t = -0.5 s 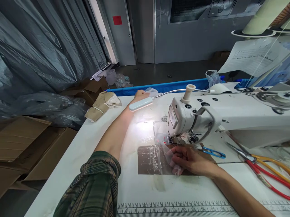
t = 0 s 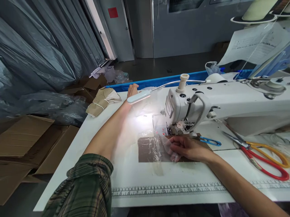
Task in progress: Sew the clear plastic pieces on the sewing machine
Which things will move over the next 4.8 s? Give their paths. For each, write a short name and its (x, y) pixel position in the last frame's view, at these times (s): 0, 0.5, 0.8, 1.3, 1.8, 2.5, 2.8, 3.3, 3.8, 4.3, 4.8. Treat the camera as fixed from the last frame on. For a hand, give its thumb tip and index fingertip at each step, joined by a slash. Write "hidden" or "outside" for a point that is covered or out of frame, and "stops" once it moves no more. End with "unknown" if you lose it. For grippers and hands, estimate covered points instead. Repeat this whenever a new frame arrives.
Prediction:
right hand: (168, 147)/(166, 149) (171, 147)/(169, 148) (173, 139)/(173, 144) (178, 141)/(174, 141) (174, 151)/(170, 145) (173, 150)/(175, 150) (174, 147)/(176, 147) (173, 155)/(175, 155) (177, 156)/(176, 151) (171, 160)/(173, 165) (177, 152)/(181, 159)

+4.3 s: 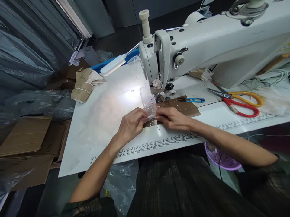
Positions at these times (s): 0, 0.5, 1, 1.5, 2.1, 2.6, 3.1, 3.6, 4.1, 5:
sheer translucent piece: (151, 113) (155, 113) (156, 115) (155, 115) (165, 115) (162, 113) (156, 113) (151, 111) (157, 112) (152, 110)
left hand: (147, 118)/(148, 121) (150, 115)/(151, 117) (158, 117)/(160, 115) (154, 117)/(151, 123) (166, 114)/(172, 111) (155, 106)/(159, 109) (158, 113)/(158, 105) (149, 103)/(148, 104) (158, 119)/(159, 113) (152, 88)/(151, 89)
right hand: (156, 121)/(158, 125) (159, 113)/(164, 118) (162, 109)/(162, 112) (158, 114)/(161, 118) (179, 107)/(177, 108) (169, 116)/(166, 112) (159, 115)/(159, 117) (192, 154)/(189, 156) (185, 115)/(182, 116) (164, 119)/(159, 117)

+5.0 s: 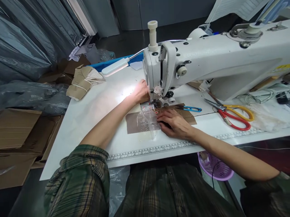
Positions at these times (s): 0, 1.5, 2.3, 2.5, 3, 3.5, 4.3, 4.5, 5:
sheer translucent piece: (150, 115) (153, 116) (154, 118) (155, 117) (153, 115) stops
left hand: (152, 93)/(151, 94) (151, 117)/(150, 106) (151, 118)/(152, 120) (152, 118)/(153, 120) (152, 119)/(152, 120) stops
right hand: (161, 125)/(156, 123) (157, 110)/(160, 115) (159, 118)/(151, 117) (161, 117)/(152, 116) (161, 117)/(152, 115) (161, 117)/(153, 116) (162, 117)/(153, 116) (162, 117)/(152, 115) (160, 121)/(153, 121)

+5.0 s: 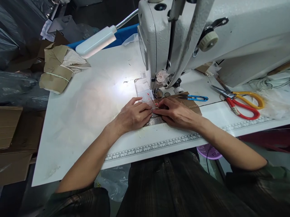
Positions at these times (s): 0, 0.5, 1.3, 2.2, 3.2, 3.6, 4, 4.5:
sheer translucent piece: (152, 109) (152, 109) (153, 108) (153, 106) (154, 104) (154, 102) (155, 105) (155, 105)
left hand: (151, 115)/(152, 115) (149, 107)/(150, 106) (151, 111)/(154, 104) (151, 105)/(155, 98) (152, 105)/(156, 98) (152, 104)/(154, 98) (153, 111)/(154, 111) (152, 112)/(154, 112)
right hand: (161, 115)/(153, 115) (161, 115)/(153, 115) (160, 114)/(154, 114) (162, 111)/(153, 109) stops

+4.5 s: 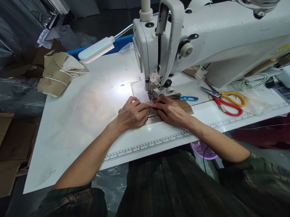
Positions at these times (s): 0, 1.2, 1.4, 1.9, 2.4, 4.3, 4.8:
sheer translucent piece: (150, 105) (147, 100) (147, 97) (145, 94) (141, 92) hidden hidden
left hand: (148, 112)/(150, 112) (149, 113)/(150, 108) (149, 112)/(151, 106) (150, 111)/(151, 101) (151, 111)/(149, 98) (165, 189)/(161, 173) (114, 158)/(114, 149)
right hand: (157, 109)/(149, 109) (158, 107)/(149, 105) (157, 108)/(149, 106) (156, 106)/(151, 105) (163, 96)/(162, 94) unknown

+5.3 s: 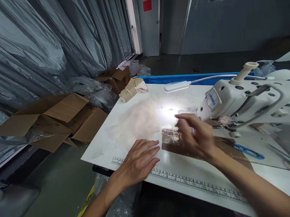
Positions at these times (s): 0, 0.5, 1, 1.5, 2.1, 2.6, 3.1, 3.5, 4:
sheer translucent piece: hidden (133, 131) (139, 135) (137, 136) (120, 136) (123, 131) (124, 127) (111, 124) (156, 131)
left hand: (158, 159)/(163, 151) (142, 154)/(144, 145) (129, 139)/(128, 139) (129, 130)/(127, 128) (107, 126)/(105, 124) (115, 122)/(112, 123) (118, 113)/(117, 116) (104, 114)/(105, 117) (155, 130)/(148, 118)
right hand: (177, 124)/(170, 118) (160, 113)/(156, 108) (185, 152)/(176, 146) (202, 155)/(195, 151) (200, 156)/(193, 149) (200, 155)/(192, 150) (200, 159)/(192, 152) (200, 160)/(192, 154) (201, 158)/(192, 153)

